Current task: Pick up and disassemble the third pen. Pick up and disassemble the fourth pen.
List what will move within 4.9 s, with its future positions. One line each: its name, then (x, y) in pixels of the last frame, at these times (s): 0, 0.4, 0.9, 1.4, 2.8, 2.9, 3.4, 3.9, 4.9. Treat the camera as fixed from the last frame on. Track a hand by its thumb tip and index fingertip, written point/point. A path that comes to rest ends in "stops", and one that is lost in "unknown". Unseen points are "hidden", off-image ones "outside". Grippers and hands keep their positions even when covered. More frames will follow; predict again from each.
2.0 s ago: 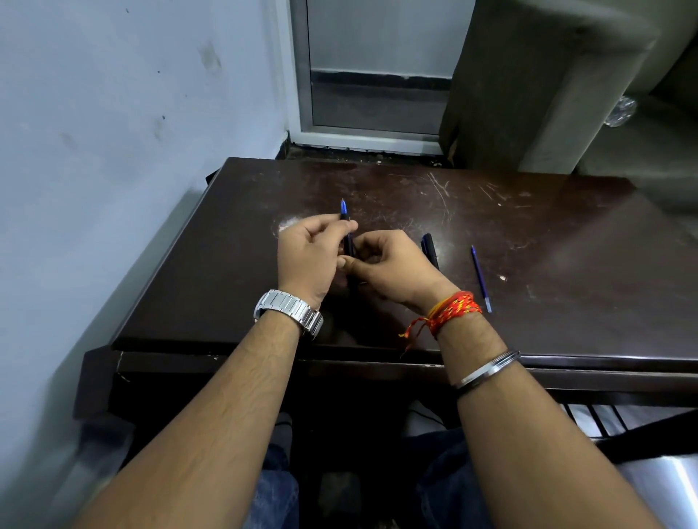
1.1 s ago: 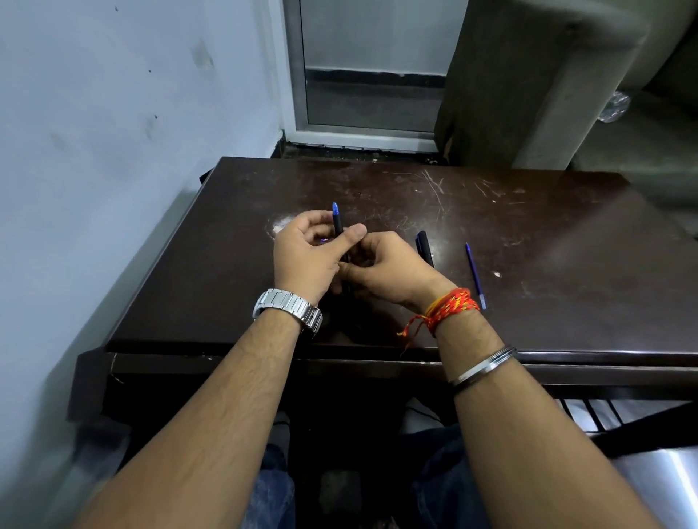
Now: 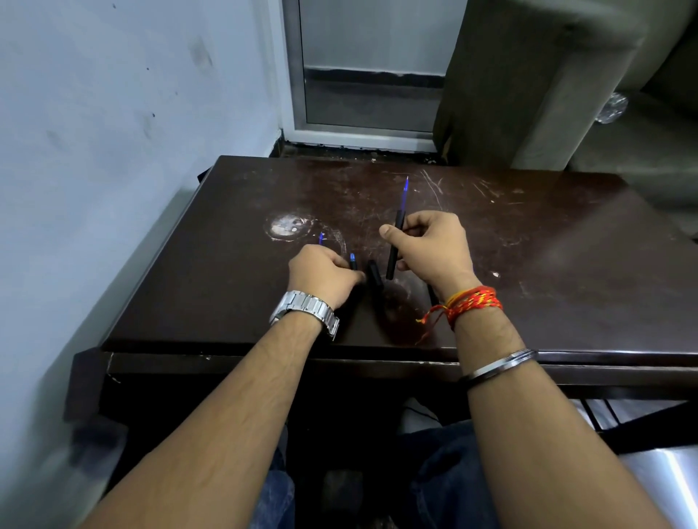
black pen barrel: (394, 248) (385, 253) (367, 247) (341, 242) (325, 236) (324, 235) (295, 230) (282, 245) (287, 234)
blue pen tip section: (352, 261) (362, 267) (369, 276) stops
blue ink refill: (405, 197) (389, 205) (379, 203) (417, 191) (349, 217) (347, 217) (315, 218) (291, 239) hidden
blue ink refill: (472, 269) (472, 269) (472, 269) hidden hidden hidden hidden hidden (462, 252)
left hand: (367, 273)/(354, 272) (365, 266)/(356, 277) (373, 258)/(370, 242) (348, 252)/(351, 236) (346, 234)/(349, 242) (344, 234)/(347, 242) (310, 235)/(315, 243) (280, 265)/(280, 269) (294, 237)/(293, 259)
right hand: (382, 224)/(393, 236) (371, 235)/(383, 243) (364, 216)/(368, 227) (424, 181)/(418, 184) (447, 201)/(430, 216) (441, 203)/(426, 218) (413, 211)/(406, 218) (406, 217)/(404, 221) (471, 267)/(475, 264)

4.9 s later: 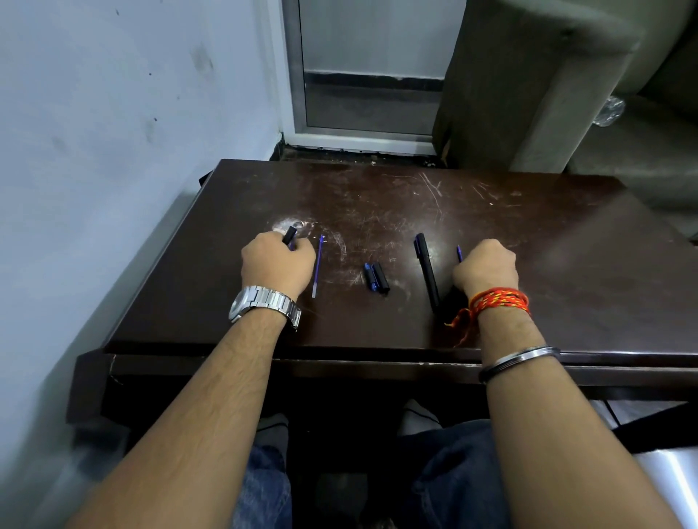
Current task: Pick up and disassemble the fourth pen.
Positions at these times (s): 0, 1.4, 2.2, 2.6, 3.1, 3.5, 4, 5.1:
black pen barrel: (288, 237) (368, 250) (338, 229) (336, 231) (341, 233) (350, 240) (370, 258) (361, 244)
blue pen tip section: (370, 277) (370, 277) (370, 277) (368, 267) (366, 270) (381, 215) (410, 177) (379, 195)
blue ink refill: (460, 254) (395, 193) (344, 202) (344, 204) (349, 206) (359, 212) (383, 227) (369, 222)
left hand: (294, 240)/(293, 261) (375, 261)/(376, 240) (347, 233)/(345, 217) (346, 235)/(342, 219) (352, 237)/(349, 221) (361, 246)/(361, 229) (378, 270)/(380, 250) (374, 254)/(373, 233)
right hand: (471, 269)/(474, 266) (389, 198)/(390, 190) (377, 231)/(372, 234) (365, 272)/(372, 269) (361, 276)/(375, 270) (381, 219)/(378, 226) (405, 186)/(413, 177) (378, 205)/(378, 195)

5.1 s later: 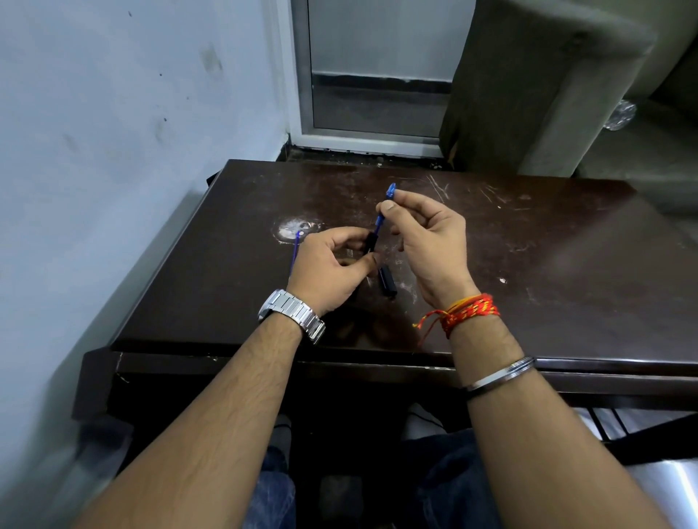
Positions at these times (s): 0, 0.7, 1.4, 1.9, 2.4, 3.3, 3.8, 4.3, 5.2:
black pen barrel: (369, 247) (360, 251) (366, 249) (364, 251) (365, 258) (365, 257) (366, 254) (364, 255) (368, 264)
blue pen tip section: (388, 197) (378, 204) stops
left hand: (381, 256)/(380, 235) (377, 252)/(373, 228) (370, 248)/(370, 227) (374, 249)/(380, 245) (379, 252)/(374, 241) (378, 252)/(371, 240) (377, 246)/(382, 233) stops
right hand: (386, 207)/(386, 197) (373, 214)/(377, 207) (375, 214)/(379, 207) (374, 217)/(375, 210) (369, 215)/(377, 213) (367, 216)/(374, 212) (364, 220)/(374, 216) (365, 219)/(372, 215) (378, 211)/(381, 209)

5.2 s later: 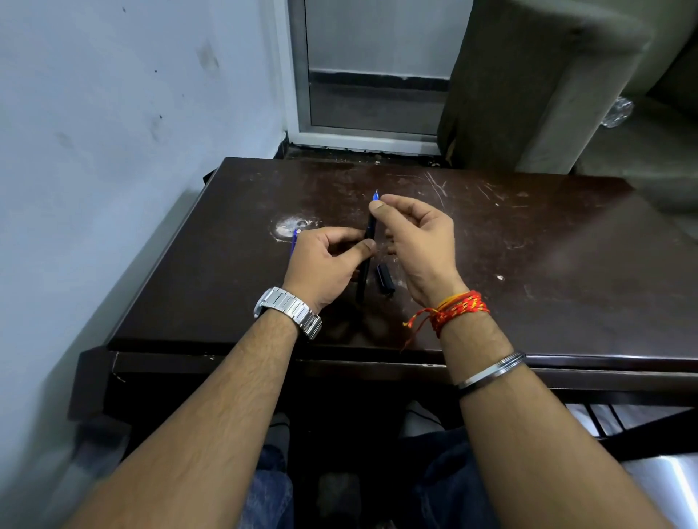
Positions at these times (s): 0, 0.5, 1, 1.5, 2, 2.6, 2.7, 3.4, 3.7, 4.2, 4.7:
black pen barrel: (365, 262) (364, 262) (361, 262) (351, 252) (364, 260) (375, 263) (370, 262) (356, 263) (359, 270) (459, 270) (452, 282)
blue pen tip section: (375, 200) (375, 201) (370, 203) (351, 200) (368, 217) (382, 221) hidden hidden hidden hidden hidden
black pen cap with blue clip: (384, 279) (384, 279) (384, 279) (384, 279) (399, 211) (391, 197) (384, 204) (367, 220) (375, 215) (451, 236) (445, 246)
left hand: (371, 243)/(374, 236) (371, 243)/(374, 233) (369, 244)/(370, 240) (359, 237)/(356, 235) (372, 254)/(368, 256) (384, 262)/(383, 263) (382, 258)/(380, 259) (361, 261)/(368, 255) (362, 258)/(369, 245) (369, 248)/(352, 236) (370, 254)/(357, 243)
right hand: (375, 208)/(378, 207) (372, 209)/(364, 214) (369, 213)/(365, 215) (382, 211)/(394, 210) (395, 214)/(396, 205) (387, 202)/(396, 187) (380, 209)/(393, 185) (358, 249)/(364, 199) (359, 243)/(364, 226) (446, 250)/(454, 255) (436, 256)/(451, 262)

